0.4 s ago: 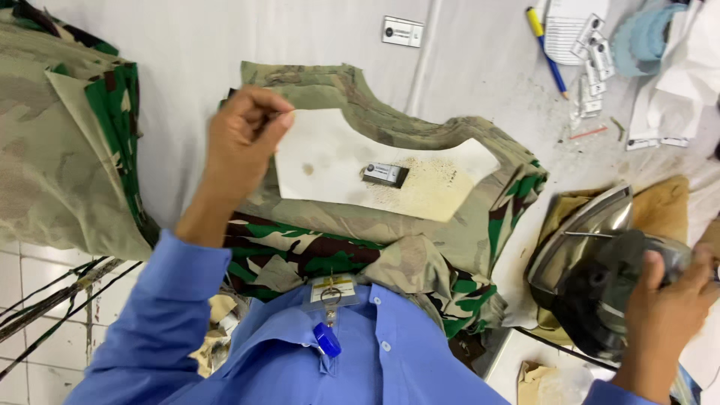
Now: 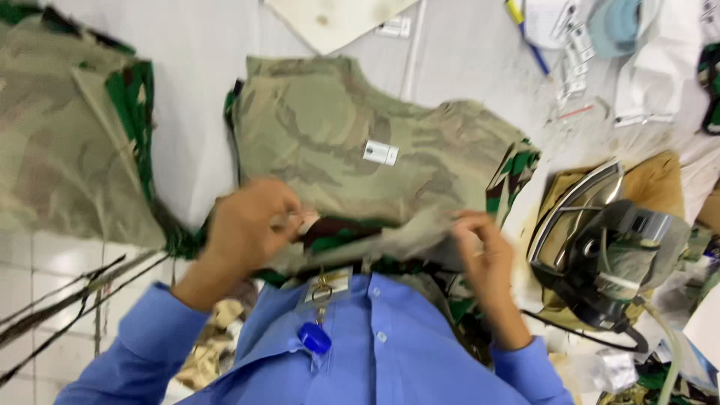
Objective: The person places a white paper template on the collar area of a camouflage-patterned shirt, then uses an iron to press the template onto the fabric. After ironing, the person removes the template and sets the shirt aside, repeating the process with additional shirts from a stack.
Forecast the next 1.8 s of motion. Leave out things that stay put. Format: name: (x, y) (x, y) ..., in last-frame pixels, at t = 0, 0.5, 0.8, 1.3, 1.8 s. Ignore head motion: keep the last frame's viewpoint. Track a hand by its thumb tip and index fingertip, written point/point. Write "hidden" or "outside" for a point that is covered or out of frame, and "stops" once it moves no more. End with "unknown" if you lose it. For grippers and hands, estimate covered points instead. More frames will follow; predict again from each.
camouflage shirt panel: (380, 245) (371, 258) (377, 246) (377, 176) (388, 165)
left hand: (303, 209)/(288, 206) (269, 240)/(266, 236) (297, 237)/(289, 210) (282, 121)/(276, 91) (355, 187)/(366, 127)
right hand: (452, 230)/(450, 231) (485, 236)/(492, 223) (473, 239)/(485, 226) (490, 166)/(501, 144) (436, 187)/(457, 149)

